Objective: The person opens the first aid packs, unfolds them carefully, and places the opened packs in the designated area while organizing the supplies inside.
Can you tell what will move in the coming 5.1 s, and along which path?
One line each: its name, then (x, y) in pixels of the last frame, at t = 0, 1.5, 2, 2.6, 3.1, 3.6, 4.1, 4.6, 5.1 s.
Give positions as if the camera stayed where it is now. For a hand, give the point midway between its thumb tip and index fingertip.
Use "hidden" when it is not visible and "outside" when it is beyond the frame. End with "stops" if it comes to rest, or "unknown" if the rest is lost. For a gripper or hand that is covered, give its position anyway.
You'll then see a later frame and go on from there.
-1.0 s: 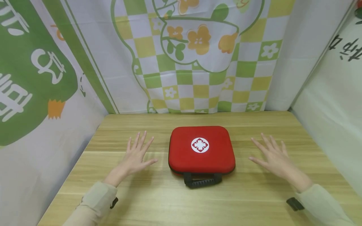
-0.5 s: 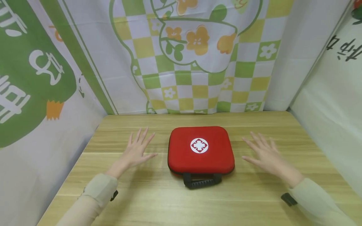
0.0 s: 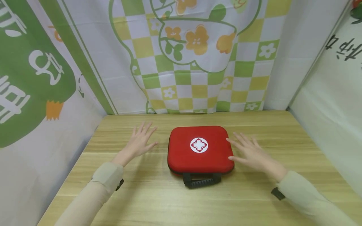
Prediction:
left hand: (160, 134) (177, 127) (179, 129) (180, 130) (177, 134) (175, 133) (174, 133) (169, 136) (166, 140)
right hand: (229, 148) (220, 162) unknown

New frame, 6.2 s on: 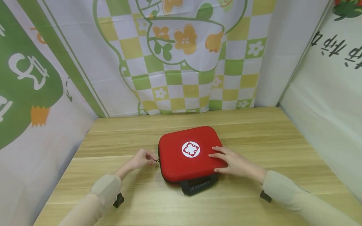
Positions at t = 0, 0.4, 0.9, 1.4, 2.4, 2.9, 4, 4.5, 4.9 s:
left hand: (158, 161) (159, 168) (162, 177) (165, 181) (162, 168) (156, 156) (162, 141) (160, 148) (162, 153)
right hand: (214, 163) (215, 163) (215, 163) (214, 163) (212, 163) (206, 170) (206, 167) stops

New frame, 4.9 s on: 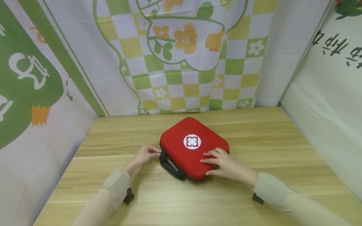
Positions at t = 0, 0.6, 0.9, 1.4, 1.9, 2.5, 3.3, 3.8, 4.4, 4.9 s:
red first aid kit case: (193, 147) (193, 147) (193, 148) (192, 147) (190, 146) (190, 146) (186, 146) (186, 144) (192, 145) (192, 145)
left hand: (163, 153) (163, 156) (167, 160) (176, 171) (178, 177) (182, 181) (172, 177) (163, 169) (162, 159) (163, 161)
right hand: (206, 167) (206, 167) (206, 167) (204, 166) (198, 167) (195, 167) (208, 156) (208, 161) (210, 169) (209, 169)

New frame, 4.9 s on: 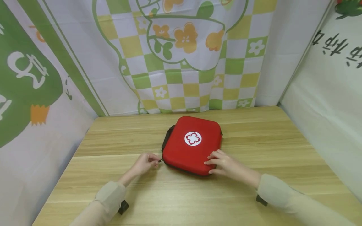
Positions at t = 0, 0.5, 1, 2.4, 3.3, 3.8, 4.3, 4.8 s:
left hand: (162, 161) (162, 165) (163, 166) (178, 175) (165, 169) (163, 158) (163, 148) (162, 149)
right hand: (209, 168) (209, 168) (210, 169) (209, 168) (210, 159) (209, 154) (208, 158) (207, 159)

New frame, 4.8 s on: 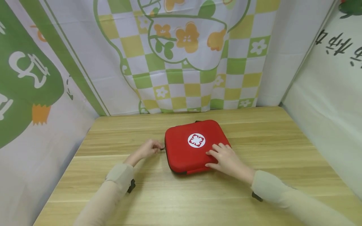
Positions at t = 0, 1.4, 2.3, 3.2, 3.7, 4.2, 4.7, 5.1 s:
left hand: (163, 149) (185, 176) (179, 166) (175, 128) (174, 128) (172, 135) (168, 146) (169, 154)
right hand: (209, 160) (208, 159) (212, 159) (216, 164) (214, 162) (216, 154) (216, 149) (215, 146)

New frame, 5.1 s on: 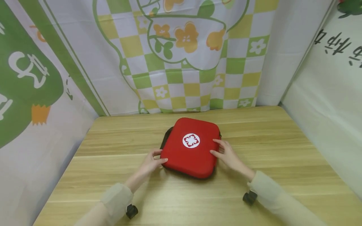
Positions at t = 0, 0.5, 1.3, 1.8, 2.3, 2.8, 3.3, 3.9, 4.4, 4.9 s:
red first aid kit case: (191, 146) (189, 149) (188, 150) (188, 149) (188, 150) (188, 149) (189, 149) (193, 145) (195, 143) (200, 146)
left hand: (168, 154) (168, 164) (162, 164) (164, 168) (164, 169) (163, 167) (165, 168) (167, 168) stops
right hand: (214, 145) (211, 144) (193, 161) (182, 173) (181, 171) (179, 171) (180, 168) (186, 161) (199, 154) (224, 144)

